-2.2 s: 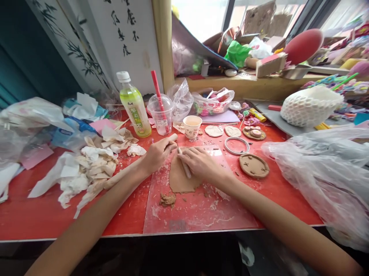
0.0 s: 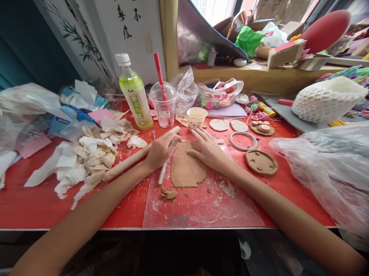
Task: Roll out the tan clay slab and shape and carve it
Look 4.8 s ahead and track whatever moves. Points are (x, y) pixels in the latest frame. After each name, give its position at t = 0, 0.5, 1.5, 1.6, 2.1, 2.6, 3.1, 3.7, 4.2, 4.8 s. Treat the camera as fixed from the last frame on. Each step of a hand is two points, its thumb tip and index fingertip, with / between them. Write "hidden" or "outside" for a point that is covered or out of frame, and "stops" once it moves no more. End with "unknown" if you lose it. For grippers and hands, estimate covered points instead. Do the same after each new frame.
left hand: (180, 138)/(181, 143) (180, 140)/(181, 144) (181, 141)/(182, 145) (181, 141)/(182, 145) (183, 143)/(183, 143) (180, 142)/(184, 137) (181, 143)/(181, 143) (183, 143)/(188, 138) (184, 145)/(189, 141) (185, 145)/(189, 142)
right hand: (189, 150)/(191, 129) (195, 152)/(184, 141) (190, 153)/(193, 129) (193, 150)/(195, 127) (197, 145)/(200, 125) (202, 136)/(196, 133) (210, 129)/(185, 150) (196, 145)/(188, 146) (195, 149)/(195, 151) (197, 150)/(197, 153)

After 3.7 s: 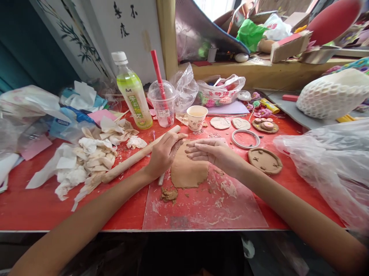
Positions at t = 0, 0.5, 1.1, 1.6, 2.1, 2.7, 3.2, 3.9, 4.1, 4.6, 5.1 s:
right hand: (196, 145)/(188, 146) (195, 148)/(195, 151) (197, 150)/(198, 153) (197, 145)/(200, 150) (197, 144)/(199, 149) (198, 148)/(197, 149) (199, 150)/(198, 145) (199, 148)/(200, 144) (198, 146)/(200, 147) (199, 148)/(200, 144) (202, 143)/(199, 137)

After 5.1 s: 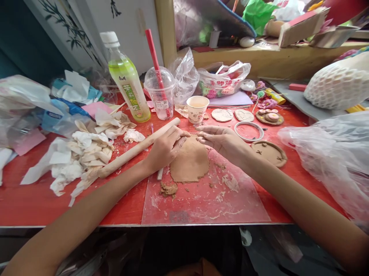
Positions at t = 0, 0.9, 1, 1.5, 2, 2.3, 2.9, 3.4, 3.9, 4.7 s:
right hand: (203, 136)/(200, 130) (204, 131)/(202, 130) (204, 131)/(201, 129) (199, 138)/(198, 134) (200, 140)/(198, 133) (202, 135)/(204, 137) (201, 135)/(203, 141) (200, 135)/(201, 141) (204, 135)/(199, 138) (204, 132)/(206, 142)

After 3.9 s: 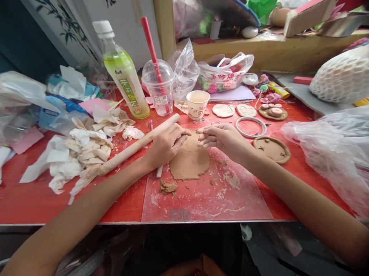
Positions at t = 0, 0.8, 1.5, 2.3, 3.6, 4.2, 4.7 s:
left hand: (187, 137)/(191, 135) (188, 138)/(190, 136) (188, 140)/(190, 139) (188, 139)/(190, 140) (183, 133)/(186, 130) (188, 137)/(181, 142) (186, 136)/(187, 134)
right hand: (204, 131)/(199, 134) (205, 128)/(207, 138) (196, 139)/(198, 145) (195, 139)/(195, 144) (202, 129)/(192, 130) (199, 129)/(206, 137) (199, 132)/(210, 133)

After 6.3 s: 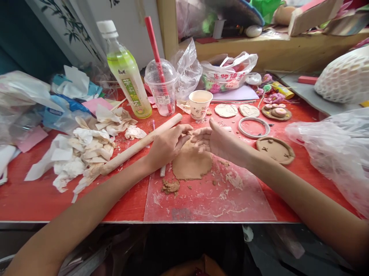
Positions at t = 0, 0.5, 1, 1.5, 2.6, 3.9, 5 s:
left hand: (190, 137)/(191, 130) (194, 143)/(197, 135) (190, 139)/(193, 136) (191, 139)/(188, 138) stops
right hand: (211, 115)/(199, 136) (198, 137)/(192, 144) (197, 137)/(194, 145) (204, 129)/(199, 136) (201, 131)/(196, 142) (196, 139)/(195, 146) (196, 140)/(194, 148)

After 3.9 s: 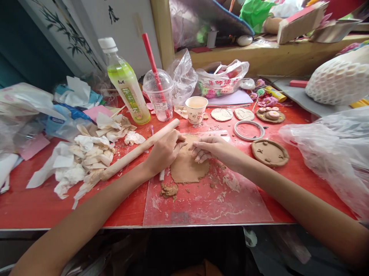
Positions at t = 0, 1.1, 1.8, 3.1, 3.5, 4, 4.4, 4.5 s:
left hand: (186, 143)/(184, 142) (184, 142)/(184, 142) (185, 144)/(183, 143) (185, 142)/(189, 133) (194, 156)/(195, 148) (190, 149)/(185, 150) (189, 146)/(188, 146) (187, 145)/(189, 144)
right hand: (193, 143)/(192, 151) (192, 144)/(191, 152) (193, 144)/(192, 152) (203, 132)/(198, 137) (189, 149)/(190, 157) (190, 146)/(192, 155) (200, 131)/(197, 146) (201, 130)/(196, 145)

